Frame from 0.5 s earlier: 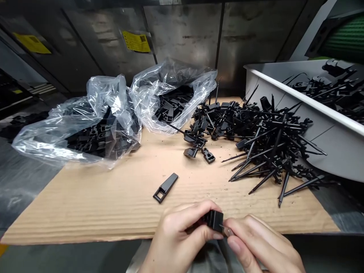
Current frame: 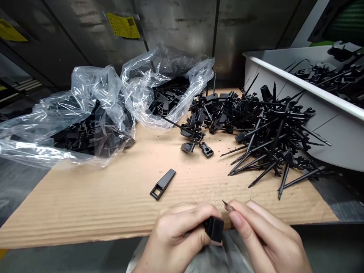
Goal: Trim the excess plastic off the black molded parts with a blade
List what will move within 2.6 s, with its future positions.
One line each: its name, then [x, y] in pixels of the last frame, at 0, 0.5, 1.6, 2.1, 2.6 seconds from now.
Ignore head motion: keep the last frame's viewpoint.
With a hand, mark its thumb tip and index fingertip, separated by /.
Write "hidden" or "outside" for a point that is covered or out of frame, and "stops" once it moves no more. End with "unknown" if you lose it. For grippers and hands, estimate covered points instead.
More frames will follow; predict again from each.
black molded block with rounded end: [214, 228] [215, 221] [208, 206] [210, 213] [211, 220]
trimming blade with pale handle: [229, 207] [227, 218] hidden [226, 214] [222, 228]
left hand: [226, 233]/[229, 238] [222, 224]/[228, 225] [209, 210]/[207, 186] [212, 216]/[222, 210] [214, 221]/[224, 218]
right hand: [236, 221]/[227, 215] [232, 217]/[224, 232] unknown

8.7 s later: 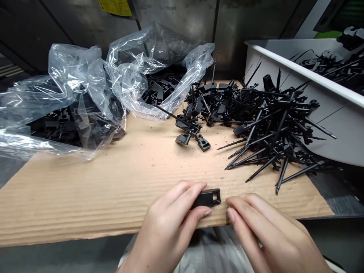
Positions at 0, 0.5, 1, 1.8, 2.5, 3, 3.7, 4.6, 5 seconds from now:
tapered black lever with square hole: [206, 199] [208, 201] [207, 201] [207, 199] [229, 217] [203, 194] [211, 201] [208, 206] [206, 205]
trimming blade with pale handle: [224, 200] [221, 200] [225, 200] [220, 204] [276, 237] [250, 221] [225, 205] [220, 207] [228, 202]
left hand: [202, 203]/[211, 191] [199, 201]/[213, 197] [195, 201]/[213, 195] [197, 201]/[212, 193] [217, 220]/[224, 197] [204, 201]/[212, 194] [207, 206]/[221, 209] [204, 206]/[214, 210] [203, 207]/[217, 205]
right hand: [241, 217]/[227, 206] [232, 207]/[223, 205] [252, 212]/[238, 216] [241, 216]/[220, 201] [247, 222]/[241, 225] unknown

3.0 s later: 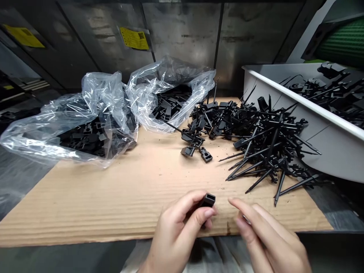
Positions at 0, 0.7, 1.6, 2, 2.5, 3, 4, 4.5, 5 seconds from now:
tapered black lever with square hole: [206, 202] [213, 208] [211, 213] [209, 212] [202, 210] [201, 209] [203, 209] [200, 207] [198, 210]
trimming blade with pale handle: [249, 228] [227, 214] [221, 215] [229, 210] [223, 214] [220, 211] [229, 213] [234, 214] [216, 209]
left hand: [207, 209]/[215, 202] [210, 213]/[222, 216] [207, 213]/[216, 217] [207, 213]/[219, 212] [203, 210]/[214, 207] [202, 208]/[213, 205] [199, 211]/[212, 205] [194, 206]/[210, 210] [199, 211]/[211, 207]

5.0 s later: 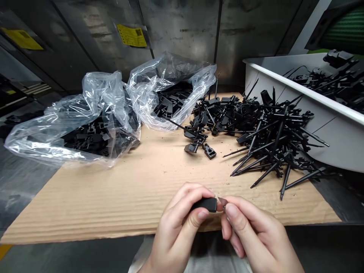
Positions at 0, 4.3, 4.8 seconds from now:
trimming blade with pale handle: [223, 203] hidden outside

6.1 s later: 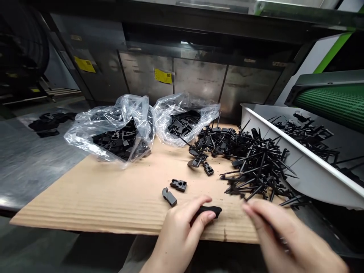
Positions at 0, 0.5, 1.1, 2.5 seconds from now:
trimming blade with pale handle: [283, 242] [243, 223] [218, 210] [218, 211]
left hand: [209, 210]/[214, 199] [204, 210]/[213, 206] [202, 214]/[212, 209] [202, 205]/[207, 216]
right hand: [249, 214]/[243, 200] [241, 217]/[243, 190] [227, 214]/[220, 222] [230, 218]/[217, 210]

